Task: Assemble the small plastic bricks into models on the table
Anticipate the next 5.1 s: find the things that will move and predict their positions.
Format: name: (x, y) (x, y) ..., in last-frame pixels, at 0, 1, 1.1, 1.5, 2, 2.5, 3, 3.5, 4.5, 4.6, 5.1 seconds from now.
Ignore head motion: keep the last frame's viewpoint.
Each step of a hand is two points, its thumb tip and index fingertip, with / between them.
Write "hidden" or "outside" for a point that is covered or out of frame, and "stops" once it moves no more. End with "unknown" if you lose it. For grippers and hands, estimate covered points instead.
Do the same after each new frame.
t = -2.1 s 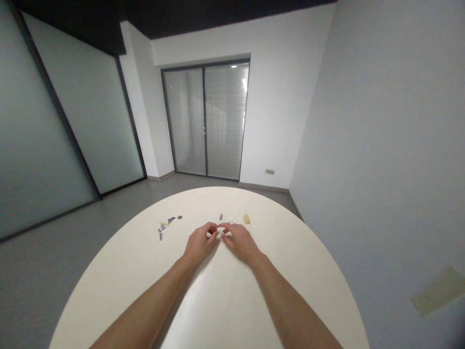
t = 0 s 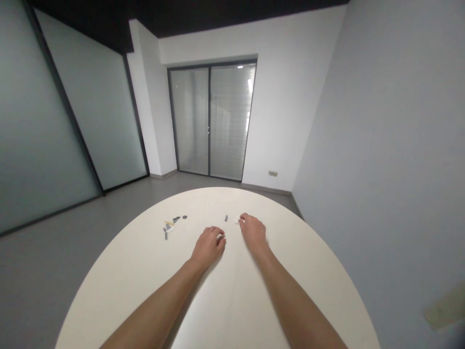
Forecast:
left hand: (223, 239)/(225, 236) (223, 239)/(225, 236) (223, 239)/(225, 236) (223, 239)/(226, 236) (223, 239)/(225, 236) (223, 239)/(225, 237) (223, 240)/(226, 237) (224, 240)/(226, 238) (206, 232)/(200, 226) (204, 231)/(194, 226) (212, 232)/(203, 226)
right hand: (241, 220)/(241, 219) (242, 222)/(240, 221) (242, 222)/(240, 221) (243, 223)/(240, 222) (243, 223)/(241, 222) (243, 219)/(243, 219) (242, 216)/(242, 215) (242, 216)/(241, 215) (238, 232)/(238, 231) stops

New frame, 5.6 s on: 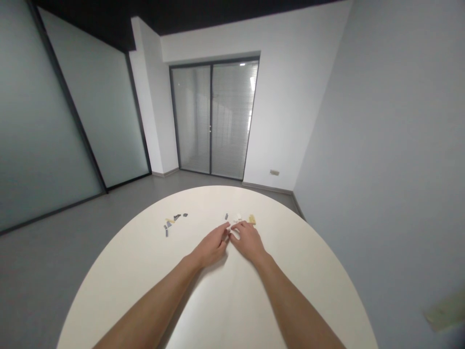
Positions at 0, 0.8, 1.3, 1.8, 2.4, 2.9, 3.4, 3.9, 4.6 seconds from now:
left hand: (223, 242)/(231, 224) (219, 235)/(224, 227) (223, 234)/(225, 234) (221, 230)/(223, 230) (221, 226)/(224, 225) (224, 227)/(223, 222) (221, 224)/(221, 220) (224, 226)/(222, 221) (222, 224)/(221, 225)
right hand: (231, 233)/(232, 229) (231, 234)/(228, 232) (229, 234)/(227, 234) (228, 228)/(226, 228) (226, 232)/(223, 228) (223, 235)/(221, 227) (224, 235)/(222, 223) (224, 233)/(221, 224) (226, 231)/(226, 230)

